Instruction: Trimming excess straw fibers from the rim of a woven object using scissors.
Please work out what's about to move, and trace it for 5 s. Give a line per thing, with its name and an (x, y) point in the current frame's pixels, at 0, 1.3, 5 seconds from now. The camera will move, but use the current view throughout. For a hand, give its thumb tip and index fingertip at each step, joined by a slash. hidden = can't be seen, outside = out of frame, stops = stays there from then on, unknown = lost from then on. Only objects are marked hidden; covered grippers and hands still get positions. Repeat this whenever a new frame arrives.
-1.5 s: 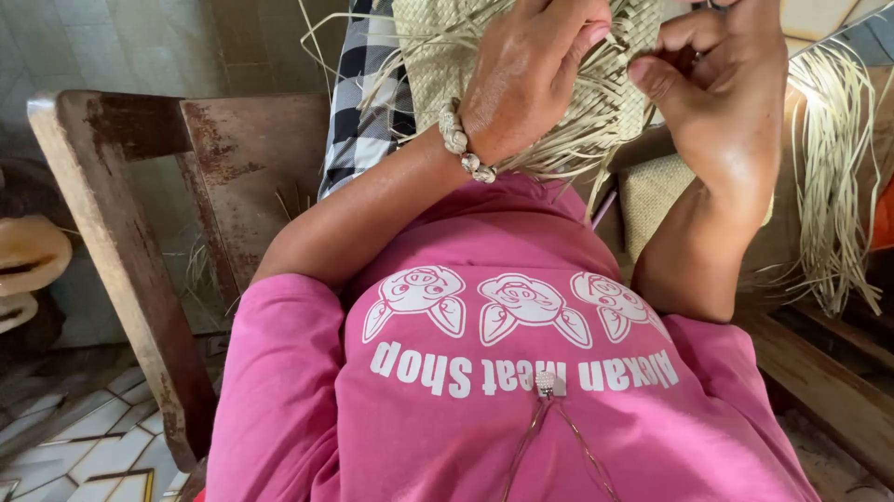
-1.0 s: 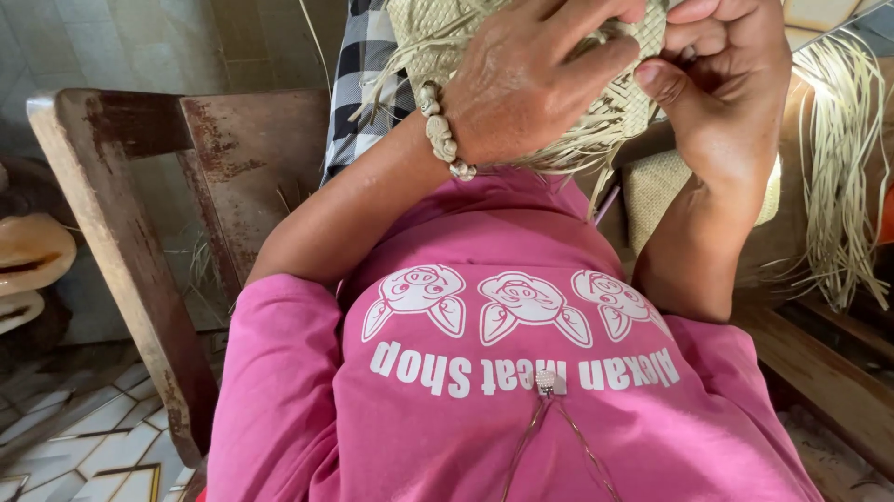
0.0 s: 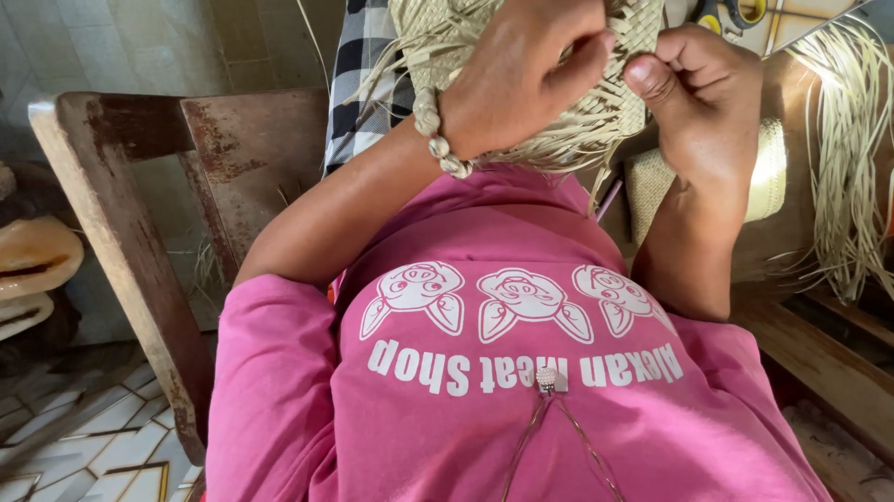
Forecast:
woven straw basket with loose fibers: (594, 86) (587, 85) (332, 48)
black and yellow scissors: (726, 14) (726, 14) outside
left hand: (610, 37)/(578, 63) (556, 21)/(620, 5) (256, 22)/(261, 33)
right hand: (630, 58)/(646, 84) (637, 64)/(651, 76) (704, 20)/outside

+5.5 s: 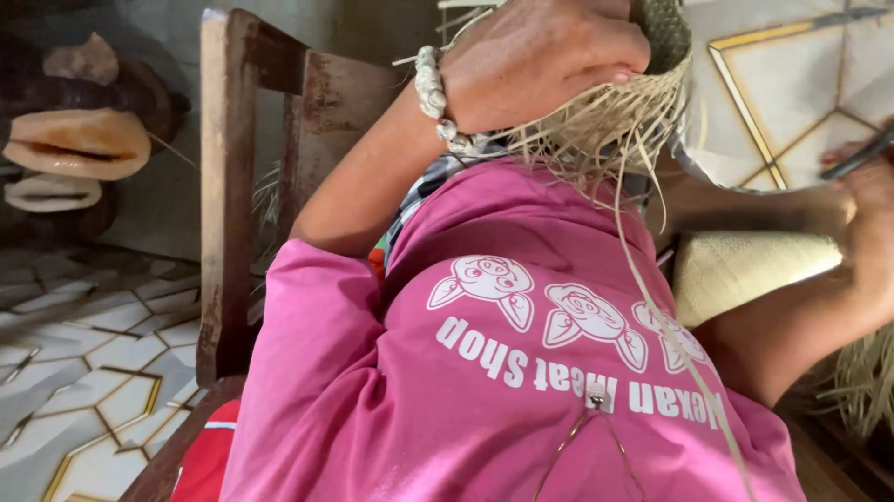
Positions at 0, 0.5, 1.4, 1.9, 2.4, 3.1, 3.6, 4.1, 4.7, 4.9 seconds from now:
woven straw basket with loose fibers: (622, 91) (637, 92) (642, 90) (670, 76) (671, 80) (666, 80) (672, 79) stops
black and yellow scissors: (866, 151) (751, 74) (718, 76) (699, 156) (671, 167) (654, 154) (644, 151) (635, 141) (629, 131) (629, 129)
right hand: (842, 161)/(866, 152) (675, 116)/(742, 59) (664, 106)/(721, 68) (688, 234)/(683, 159) (677, 234)/(657, 171) (658, 219)/(640, 160) (643, 207)/(622, 158) (614, 197)/(615, 151) (599, 184)/(605, 139) (604, 181)/(604, 142)

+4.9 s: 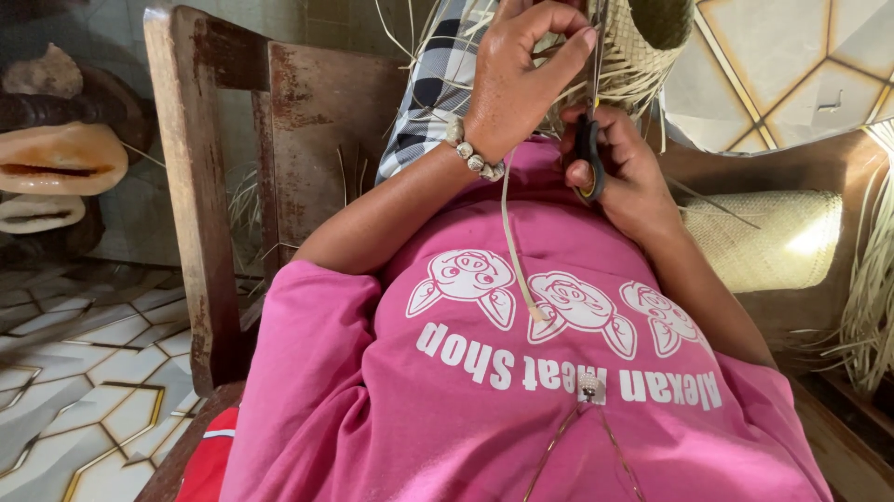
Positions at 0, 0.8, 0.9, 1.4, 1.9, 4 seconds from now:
woven straw basket with loose fibers: (636, 49) (637, 52) (638, 52) (616, 52) (596, 45) (626, 32)
black and yellow scissors: (592, 106) (591, 108) (591, 108) (665, 133) (688, 30) (691, 69)
left hand: (586, 36)/(585, 44) (589, 38)/(587, 47) (589, 38)/(587, 47) (562, 21)/(562, 18) (544, 33)/(552, 29) outside/(582, 14)
right hand: (569, 164)/(569, 122) (563, 166)/(569, 127) (561, 166)/(568, 129) (627, 198)/(633, 137) (643, 62)/(693, 13) (635, 131)/(668, 72)

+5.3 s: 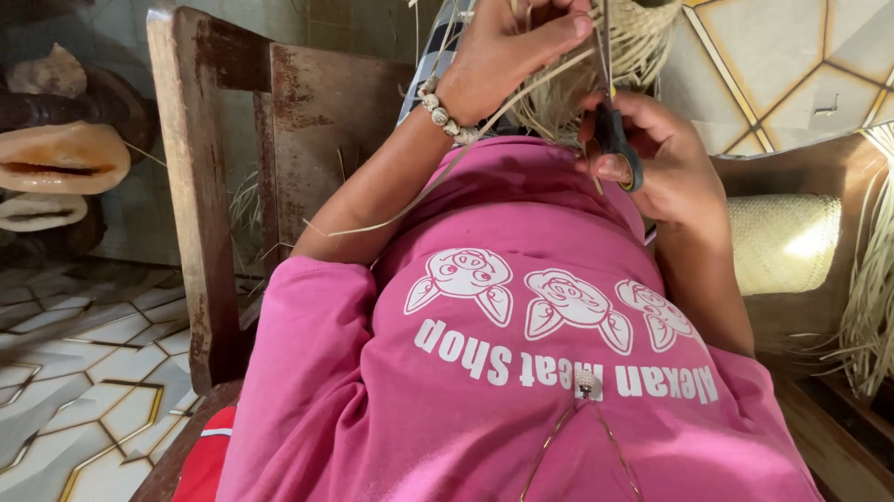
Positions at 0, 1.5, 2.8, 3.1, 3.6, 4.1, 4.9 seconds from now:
black and yellow scissors: (609, 100) (593, 91) (594, 91) (595, 94) (589, 93) stops
left hand: (594, 20)/(583, 32) (579, 29)/(574, 55) (583, 37)/(578, 56) (583, 37)/(571, 62) (577, 39)/(574, 57) (576, 37)/(577, 49) (582, 35)/(578, 52)
right hand: (596, 165)/(587, 105) (572, 151)/(579, 96) (569, 152)/(577, 97) (575, 154)/(581, 99) (562, 153)/(576, 98) (553, 145)/(575, 99) (557, 146)/(576, 104)

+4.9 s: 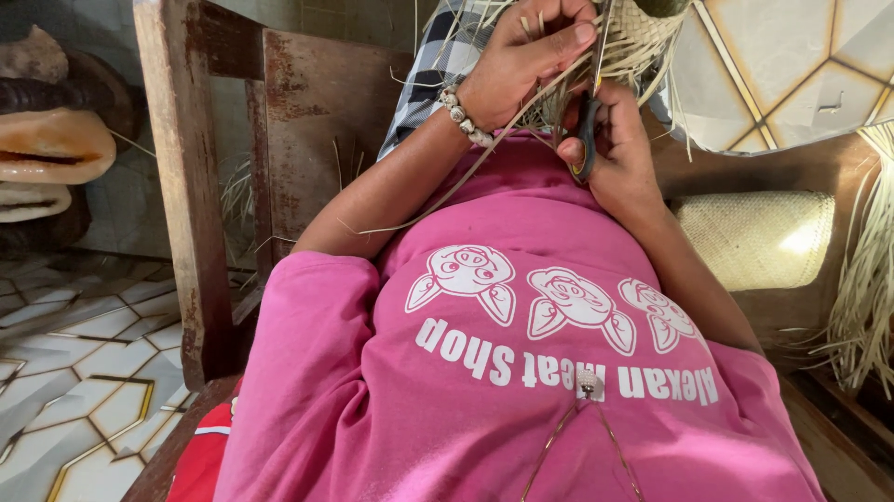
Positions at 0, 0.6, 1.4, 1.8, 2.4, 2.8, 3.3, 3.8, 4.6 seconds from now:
woven straw basket with loose fibers: (636, 33) (632, 28) (609, 15) (588, 27) (590, 29) (596, 13) (600, 23) stops
black and yellow scissors: (594, 86) (625, 143) (683, 17) (677, 12) (672, 20) (671, 17) (658, 30) stops
bunch of straw trimmings: (535, 28) (534, 28) (96, 71) (37, 163) hidden hidden hidden hidden hidden
left hand: (592, 27)/(586, 45) (589, 27)/(586, 42) (61, 169)/(37, 134) (39, 182)/(43, 194) (370, 121)/(330, 97) (323, 58)/(345, 8) (556, 17)/(557, 23) (563, 26)/(559, 43) (551, 29)/(553, 29)
right hand: (562, 143)/(581, 98) (621, 191)/(620, 140) (652, 29)/(671, 8) (638, 19)/outside (634, 29)/(672, 1) (628, 37)/(648, 2) (626, 41)/(653, 34) (622, 40)/(642, 13) (624, 47)/(639, 11)

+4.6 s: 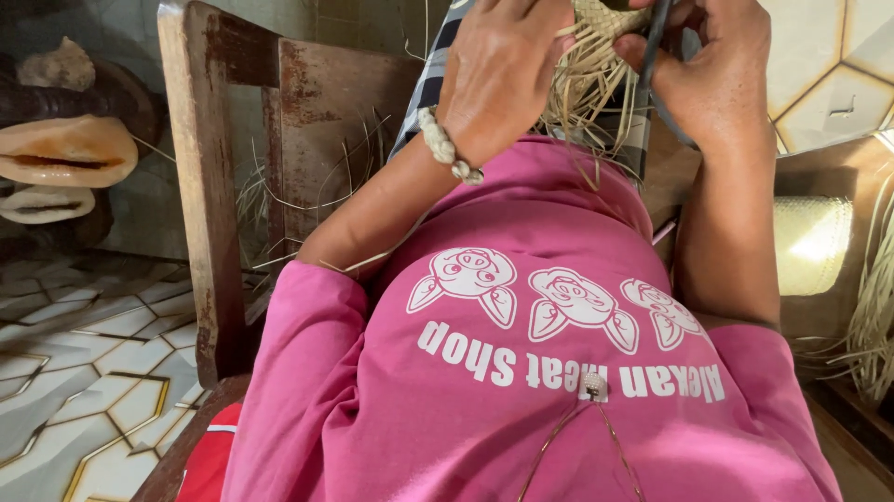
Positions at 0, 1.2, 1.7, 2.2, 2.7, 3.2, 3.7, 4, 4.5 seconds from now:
woven straw basket with loose fibers: (601, 28) (613, 18) (612, 18) (623, 19) (627, 23) stops
black and yellow scissors: (655, 31) (607, 115) (595, 106) (596, 87) (598, 85) (602, 86) (607, 86) (616, 88) (599, 86)
left hand: (554, 32)/(556, 31) (567, 14)/(564, 32) (567, 21)/(568, 34) (578, 29)/(573, 41) (594, 18)/(586, 41) (593, 28)/(589, 45) (594, 36)/(596, 35) (597, 41)/(600, 40) (582, 34)/(586, 43)
right hand: (628, 49)/(643, 14) (595, 178)/(594, 121) (576, 165)/(582, 112) (567, 143)/(580, 93) (568, 140)/(583, 90) (573, 146)/(582, 94) (585, 146)/(586, 93) (615, 146)/(594, 92) (569, 145)/(590, 90)

